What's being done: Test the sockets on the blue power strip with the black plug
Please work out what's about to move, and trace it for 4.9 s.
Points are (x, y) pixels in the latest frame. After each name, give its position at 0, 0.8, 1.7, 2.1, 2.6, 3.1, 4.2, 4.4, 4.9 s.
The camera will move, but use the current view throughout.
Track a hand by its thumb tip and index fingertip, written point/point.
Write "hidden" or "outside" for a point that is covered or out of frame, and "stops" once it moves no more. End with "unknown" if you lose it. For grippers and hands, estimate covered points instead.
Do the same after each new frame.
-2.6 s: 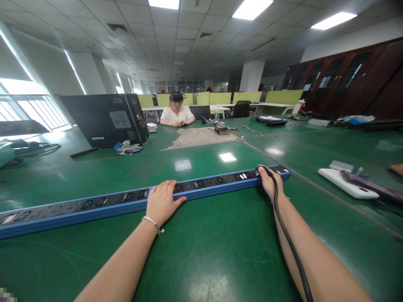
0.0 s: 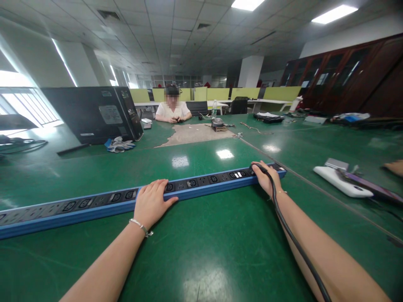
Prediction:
black power plug with cord: (255, 167) (256, 168) (226, 173) (226, 175) (205, 176) (185, 177) (182, 185) (182, 186) (166, 172)
left hand: (175, 196)/(168, 181) (175, 197)/(168, 181) (175, 197)/(168, 181) (174, 197)/(168, 182) (174, 197)/(169, 181) (175, 197)/(169, 182) (178, 192)/(182, 181) (183, 189)/(183, 181) (170, 172)/(165, 166)
right hand: (254, 166)/(251, 164) (258, 165)/(253, 163) (223, 173)/(223, 170) (222, 176)/(224, 170) (206, 172)/(206, 170) (179, 175)/(180, 179) (191, 197)/(183, 181) stops

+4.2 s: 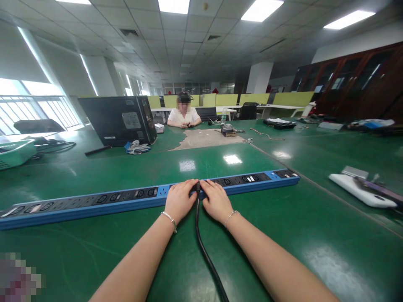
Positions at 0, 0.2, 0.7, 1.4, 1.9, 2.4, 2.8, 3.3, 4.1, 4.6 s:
black power plug with cord: (198, 186) (198, 186) (185, 173) (160, 184) (161, 186) (163, 190) (162, 189) (139, 176) (123, 191) (124, 194)
left hand: (195, 192)/(198, 182) (199, 189)/(199, 182) (189, 173)/(184, 167) (166, 186)/(166, 178) (167, 188)/(167, 180) (167, 193)/(167, 183) (168, 191)/(167, 184) (148, 178)/(146, 170) (128, 194)/(130, 186) (130, 197)/(131, 189)

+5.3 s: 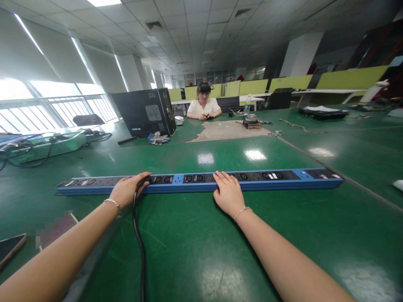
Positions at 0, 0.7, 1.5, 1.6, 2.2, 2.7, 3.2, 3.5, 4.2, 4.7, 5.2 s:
black power plug with cord: (145, 180) (173, 174) (176, 178) (177, 178) (170, 171) (203, 172) (208, 174) (209, 176) (210, 178) (210, 177) (242, 149)
left hand: (148, 182)/(150, 174) (175, 176)/(176, 168) (180, 183)/(181, 173) (180, 182)/(181, 173) (174, 174)/(174, 166) (207, 175)/(206, 167) (213, 176)/(211, 170) (214, 178)/(212, 172) (212, 188)/(206, 168) (210, 185)/(205, 174) (213, 185)/(204, 173)
right hand: (218, 188)/(213, 175) (218, 188)/(213, 175) (225, 187)/(222, 173) (230, 188)/(227, 173) (230, 190)/(230, 172) (229, 190)/(229, 172) (229, 190)/(229, 172) (229, 190)/(229, 172) (233, 182)/(227, 176) (207, 176)/(214, 176) (241, 151)/(245, 157)

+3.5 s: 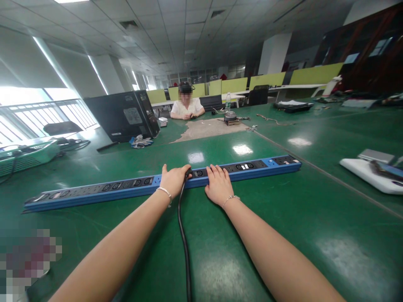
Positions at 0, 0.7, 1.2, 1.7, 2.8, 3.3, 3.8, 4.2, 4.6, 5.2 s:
black power plug with cord: (188, 173) (190, 175) (190, 174) (215, 145) (234, 168) (247, 143) (267, 160) (265, 159) stops
left hand: (193, 175)/(191, 169) (192, 184)/(186, 166) stops
right hand: (208, 184)/(208, 168) (210, 177)/(205, 171) (186, 173)/(194, 173) (213, 146)/(219, 152) (230, 166)/(237, 167) (246, 146)/(253, 149) (265, 159)/(270, 163) (263, 157)/(270, 162) (260, 159)/(266, 162) (258, 162)/(265, 164)

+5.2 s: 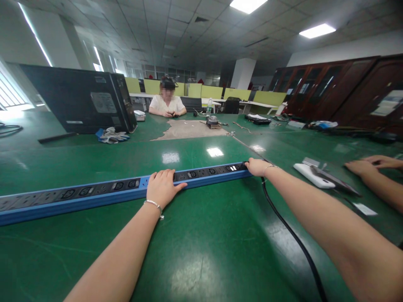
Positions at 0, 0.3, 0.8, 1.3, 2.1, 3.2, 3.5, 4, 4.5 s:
black power plug with cord: (246, 164) (258, 150) (256, 162) (254, 163) (252, 164) (255, 162) (246, 163) stops
right hand: (243, 165)/(247, 168) (257, 149)/(261, 155) (255, 161)/(259, 165) unknown

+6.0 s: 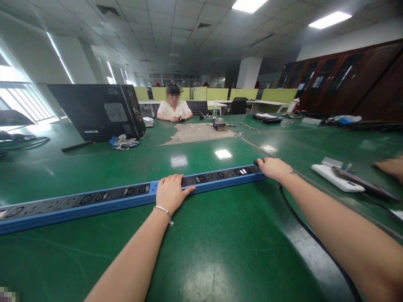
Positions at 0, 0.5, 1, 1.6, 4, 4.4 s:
black power plug with cord: (258, 163) (234, 170) (232, 171) (230, 172) (185, 180) hidden
right hand: (259, 158)/(265, 166) (235, 166)/(240, 176) unknown

